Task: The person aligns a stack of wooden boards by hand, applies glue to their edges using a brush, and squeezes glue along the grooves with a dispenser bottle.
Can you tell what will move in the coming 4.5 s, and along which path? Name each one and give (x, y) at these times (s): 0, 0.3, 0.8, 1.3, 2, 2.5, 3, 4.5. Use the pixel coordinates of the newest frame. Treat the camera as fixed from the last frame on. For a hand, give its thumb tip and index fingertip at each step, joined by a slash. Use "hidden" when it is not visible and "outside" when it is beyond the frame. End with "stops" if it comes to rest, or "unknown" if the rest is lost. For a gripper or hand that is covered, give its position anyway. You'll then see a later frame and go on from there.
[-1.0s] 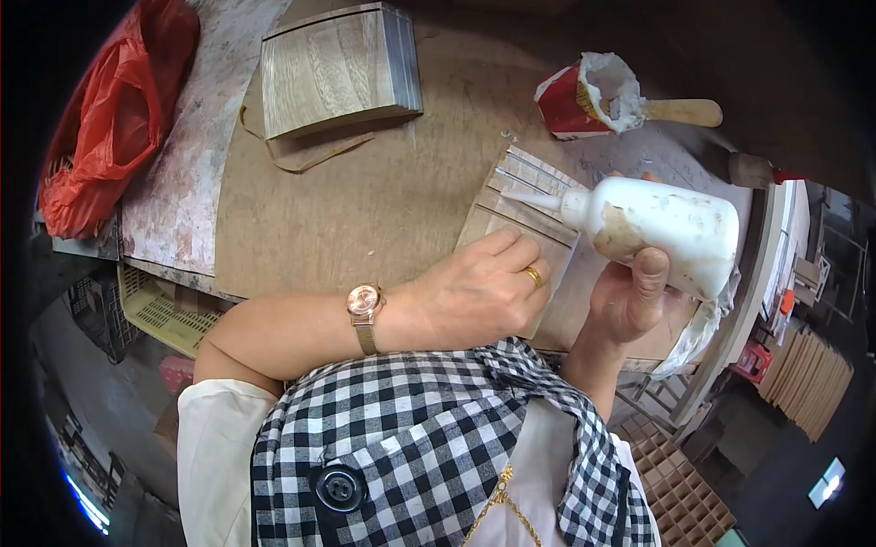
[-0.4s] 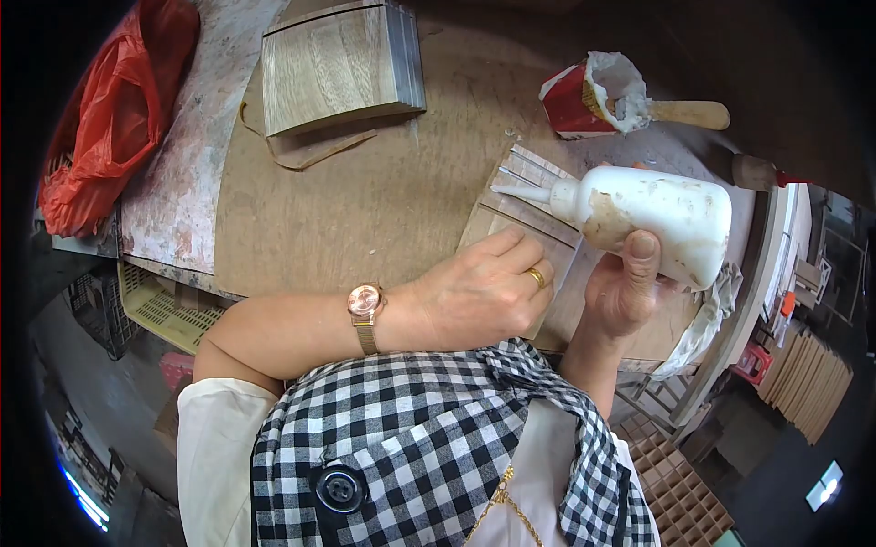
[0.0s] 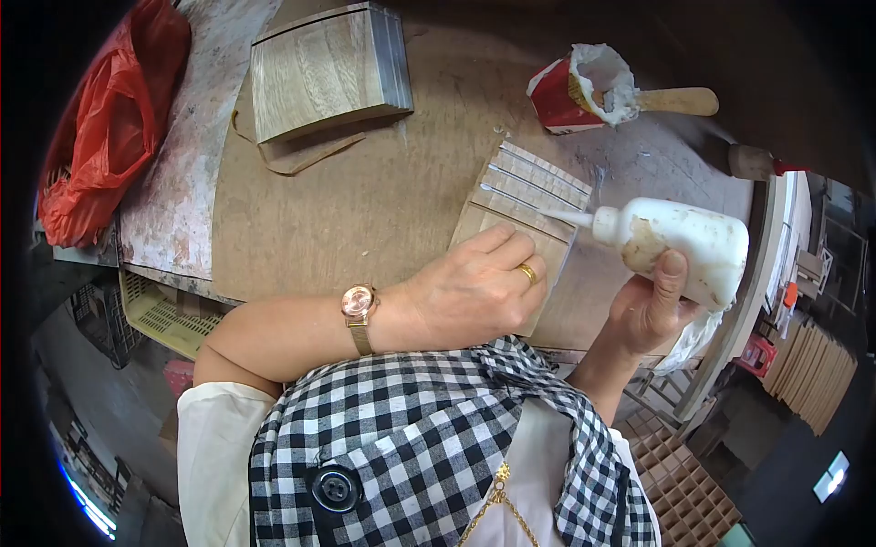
white glue squeeze bottle: (673, 246) (688, 266) (669, 252) (635, 233) (655, 253) (688, 287) (707, 249) (699, 218)
left hand: (524, 284)/(527, 281) (525, 284)/(530, 278) (520, 285)/(529, 275) (522, 287)/(528, 276) (522, 288)/(530, 275) (527, 285)/(533, 278) (539, 295)/(542, 282) unknown
right hand: (667, 259)/(709, 232) (686, 277)/(724, 258) (665, 273)/(716, 230) (618, 259)/(678, 196) (644, 270)/(700, 230) (684, 300)/(725, 276) (726, 273)/(711, 232) (709, 275)/(701, 257)

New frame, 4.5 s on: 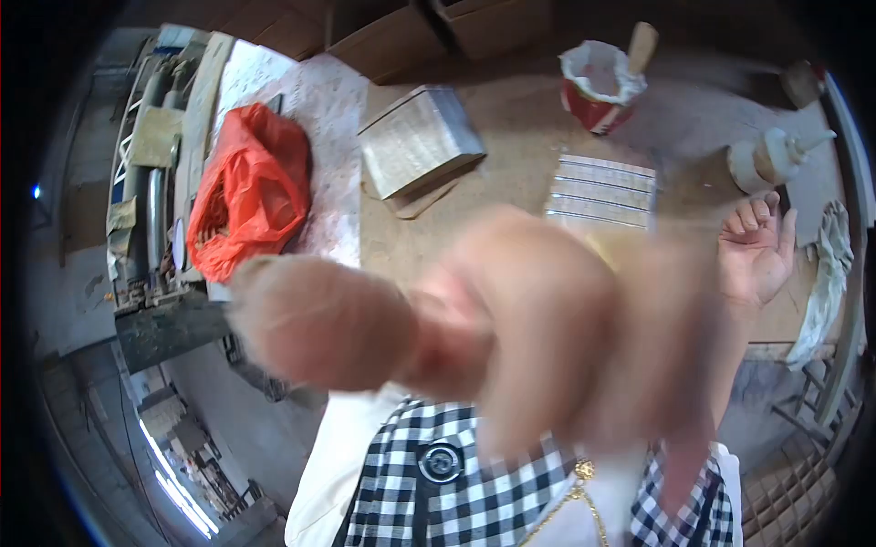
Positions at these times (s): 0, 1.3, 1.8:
stack of grooved wooden boards: (600, 216) (604, 236) (638, 259)
left hand: (364, 300)/(497, 405) (575, 309)/(638, 222) (615, 303)/(690, 228)
right hand: (791, 216)/(773, 198) (781, 194)/(817, 168) unknown

